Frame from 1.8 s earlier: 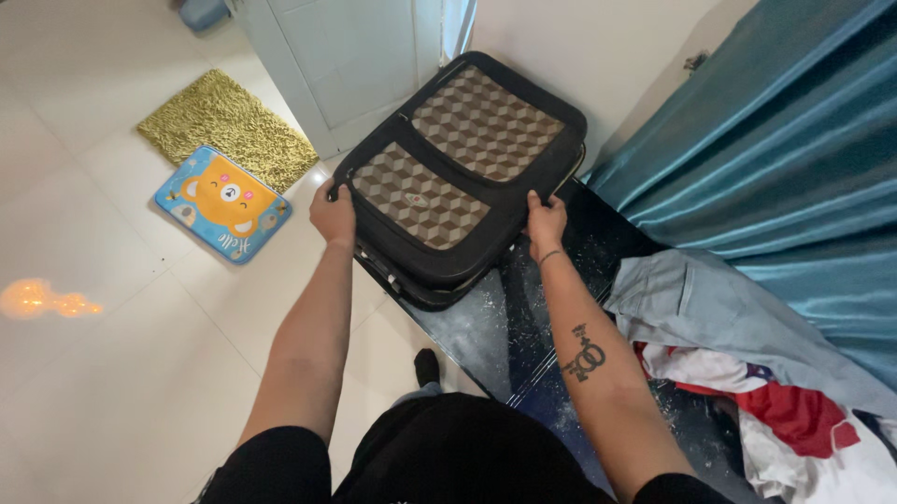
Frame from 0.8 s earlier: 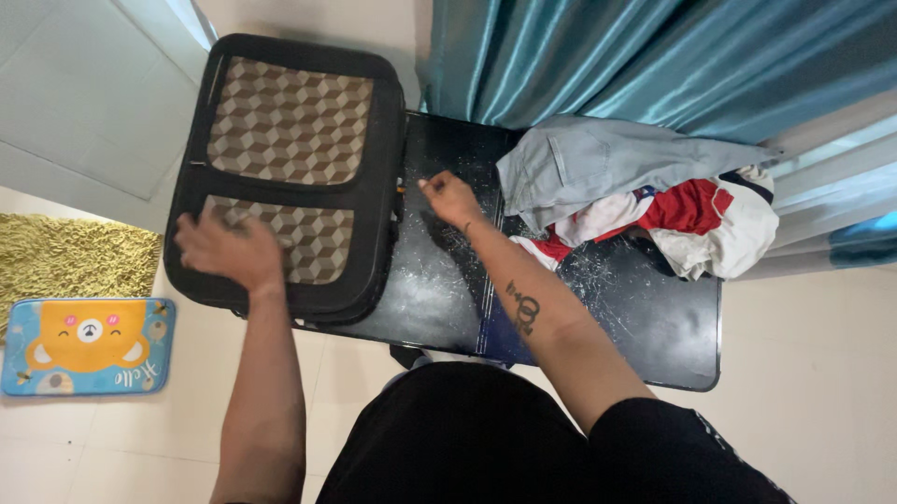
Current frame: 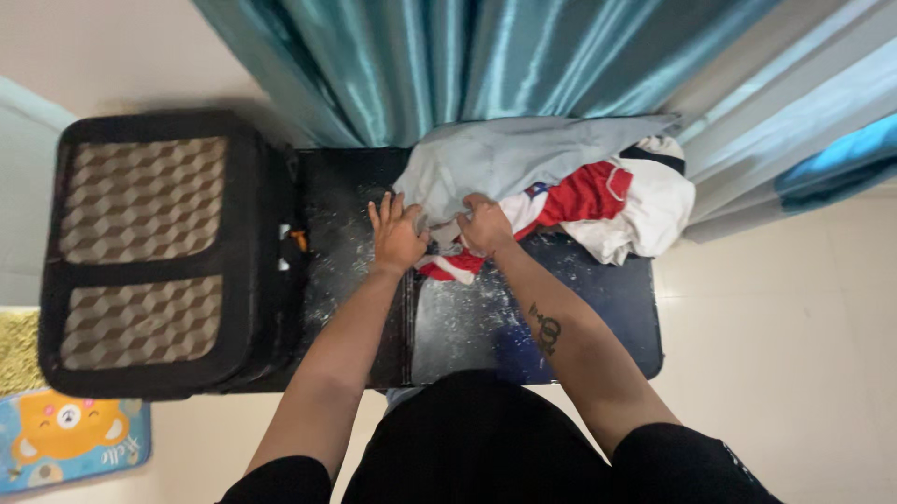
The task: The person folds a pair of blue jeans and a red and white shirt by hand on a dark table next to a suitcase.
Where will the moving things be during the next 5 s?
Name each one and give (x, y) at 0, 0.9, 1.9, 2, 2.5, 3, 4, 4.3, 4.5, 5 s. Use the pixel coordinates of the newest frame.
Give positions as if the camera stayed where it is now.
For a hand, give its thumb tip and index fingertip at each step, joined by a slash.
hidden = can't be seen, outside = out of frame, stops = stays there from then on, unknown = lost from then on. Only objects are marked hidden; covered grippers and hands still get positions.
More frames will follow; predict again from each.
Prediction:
light blue jeans: (512, 157) (509, 150) (512, 133) (512, 132) (499, 138) (506, 140) (446, 130) (422, 116) (389, 150) (493, 236)
left hand: (426, 233)/(419, 208) (445, 221)/(437, 200) (463, 209)/(437, 175) (463, 211)/(433, 172) (435, 172)/(422, 150) (400, 144)/(407, 123) (349, 108)/(356, 87) (280, 77)/(286, 45) (254, 99)/(257, 64) (325, 247)/(331, 232)
right hand: (458, 215)/(466, 201) (483, 212)/(483, 183) (483, 177)/(483, 166) (483, 179)/(481, 167) (524, 172)/(524, 147) (597, 124)/(598, 113) (577, 110)/(572, 89) (562, 74)/(569, 58) (532, 117)/(552, 100) (554, 222)/(542, 209)

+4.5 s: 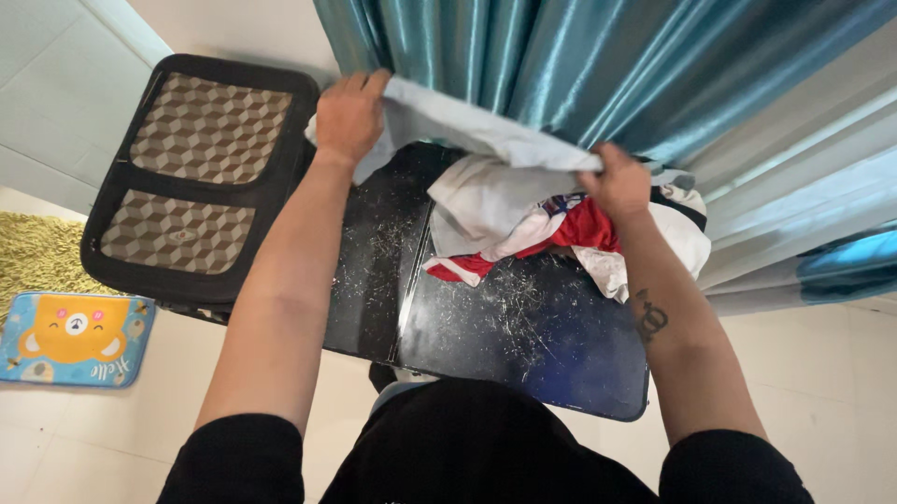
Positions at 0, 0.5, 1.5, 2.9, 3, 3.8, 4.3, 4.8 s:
light blue jeans: (479, 129) (534, 226) (472, 342) (472, 347) (472, 345) (423, 318) (392, 306) (367, 287)
left hand: (375, 100)/(386, 77) (381, 236)/(389, 226) (334, 338)/(331, 317) (372, 262)/(373, 261) (375, 260)/(375, 258) (306, 217)/(307, 212) (260, 215)/(264, 209) (211, 177)/(222, 168)
right hand: (578, 165)/(596, 155) (580, 262)/(571, 249) (538, 411)/(548, 387) (403, 335)/(417, 312) (396, 329)/(414, 304) (436, 290)/(458, 265) (433, 311)/(446, 278) (427, 307)/(439, 296)

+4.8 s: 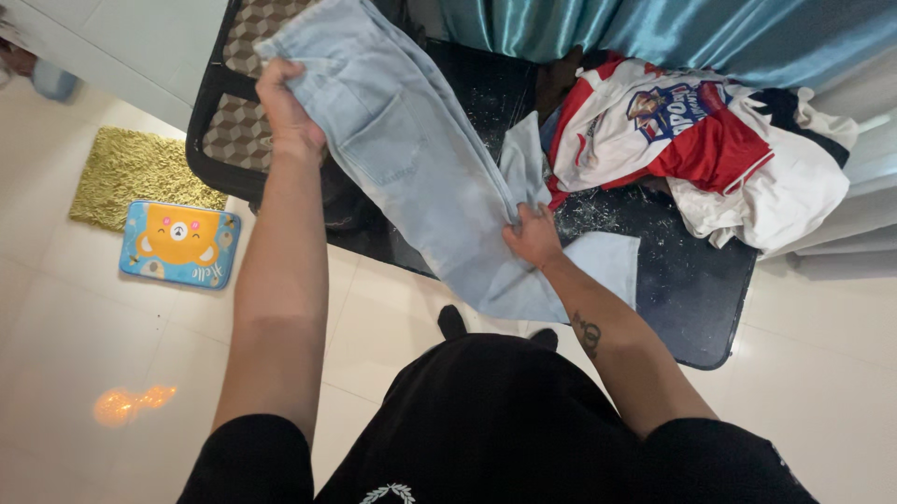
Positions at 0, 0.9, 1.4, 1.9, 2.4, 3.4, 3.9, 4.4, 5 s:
light blue jeans: (448, 203) (459, 193) (509, 217) (512, 243) (510, 237) (530, 241) (526, 243) (543, 247) (562, 257)
left hand: (296, 68)/(306, 58) (293, 99)/(290, 97) (392, 161)/(387, 149) (414, 222)/(405, 188) (553, 262)/(561, 238) (475, 197)/(479, 182) (436, 250)/(422, 221) (413, 269)/(404, 229) (412, 258)/(395, 235)
right hand: (505, 229)/(518, 219) (564, 213)/(577, 203) (612, 226)/(627, 219) (584, 247)/(600, 234) (557, 262)/(567, 252) (652, 278)/(670, 271) (649, 291)/(659, 298) (713, 313)/(726, 319) (744, 331)/(776, 341)

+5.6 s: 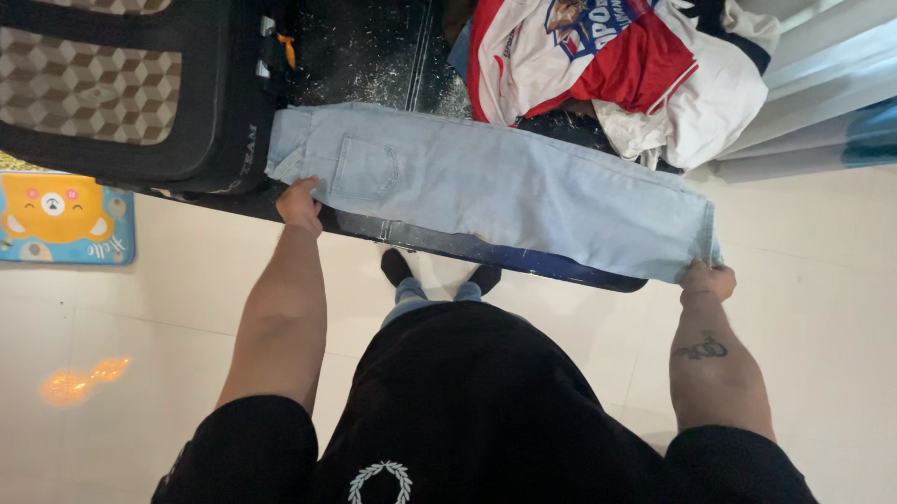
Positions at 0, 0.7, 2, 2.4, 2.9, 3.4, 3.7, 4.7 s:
light blue jeans: (491, 182) (491, 183) (515, 195) (508, 192) (493, 190) (480, 191) (461, 187) (462, 188)
left hand: (316, 178)/(309, 173) (317, 179)/(312, 177) (436, 243)/(441, 204) (445, 225)/(442, 198) (480, 183)/(469, 163) (484, 177)/(478, 170) (441, 177)/(433, 159) (453, 218)/(455, 193)
right hand: (694, 255)/(713, 262) (704, 253)/(714, 258) (738, 249)/(734, 230) (673, 199)/(695, 184) (575, 193)/(583, 177) (474, 234)/(465, 217) (467, 247)/(455, 218) (555, 220)/(593, 216)

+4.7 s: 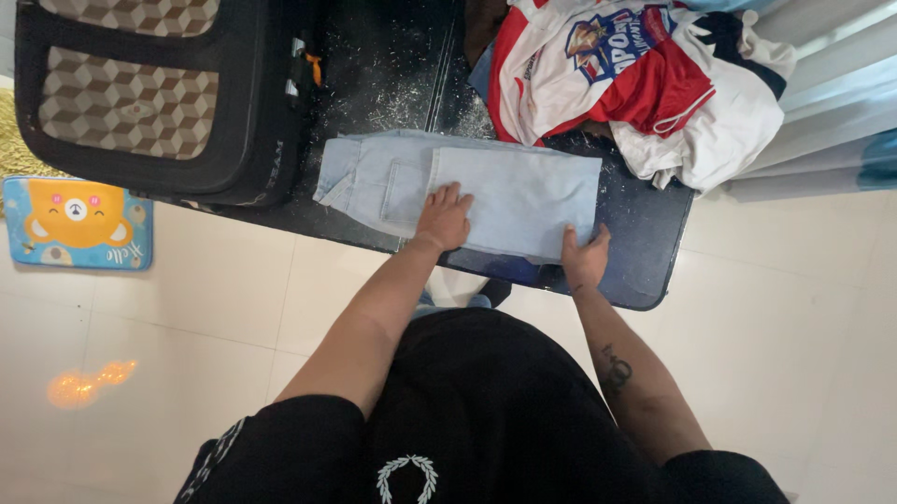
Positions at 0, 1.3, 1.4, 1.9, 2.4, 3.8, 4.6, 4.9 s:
light blue jeans: (476, 193) (477, 182) (473, 180) (464, 172) (424, 158) (400, 174) stops
left hand: (466, 223)/(469, 198) (522, 164)/(519, 166) (517, 150)/(525, 165) (477, 165)/(474, 158) (382, 150)/(380, 135) (348, 192)/(341, 152) (384, 225)/(350, 168) (358, 187)/(322, 160)
right hand: (569, 228)/(607, 225) (542, 187)/(553, 179) (524, 189)/(535, 175) (447, 208)/(457, 192) (429, 235)/(420, 193) (442, 263)/(423, 245) (450, 235)/(489, 216) (452, 224)/(485, 208)

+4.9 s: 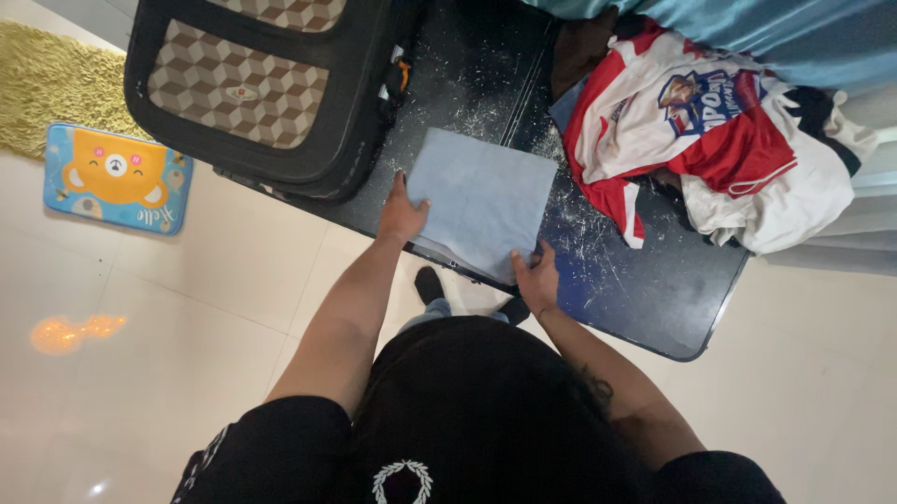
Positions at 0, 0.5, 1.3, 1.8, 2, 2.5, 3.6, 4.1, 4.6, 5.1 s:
light blue jeans: (479, 200) (471, 181) (489, 166) (494, 148) (494, 119) (489, 60) (492, 44) stops
red and white shirt: (676, 115) (676, 115) (676, 115) (676, 115) (676, 115) (676, 115) (676, 115) (694, 116) (701, 113) (708, 136)
left hand: (428, 202)/(397, 170) (434, 217)/(404, 202) (457, 220)/(444, 229) (462, 242)/(408, 206) (467, 240)/(413, 205) (469, 236)/(417, 205) (460, 241)/(409, 204) (459, 240)/(406, 201) (456, 229)/(418, 184) (563, 147)/(552, 135)
right hand: (513, 254)/(545, 242) (537, 198)/(557, 178) (502, 216)/(512, 216) (518, 187)/(523, 176) (520, 160)/(523, 149) (518, 98)/(525, 86) (556, 97)/(576, 83) (585, 122)/(607, 98) (590, 125)/(603, 108) (597, 176)/(601, 152)

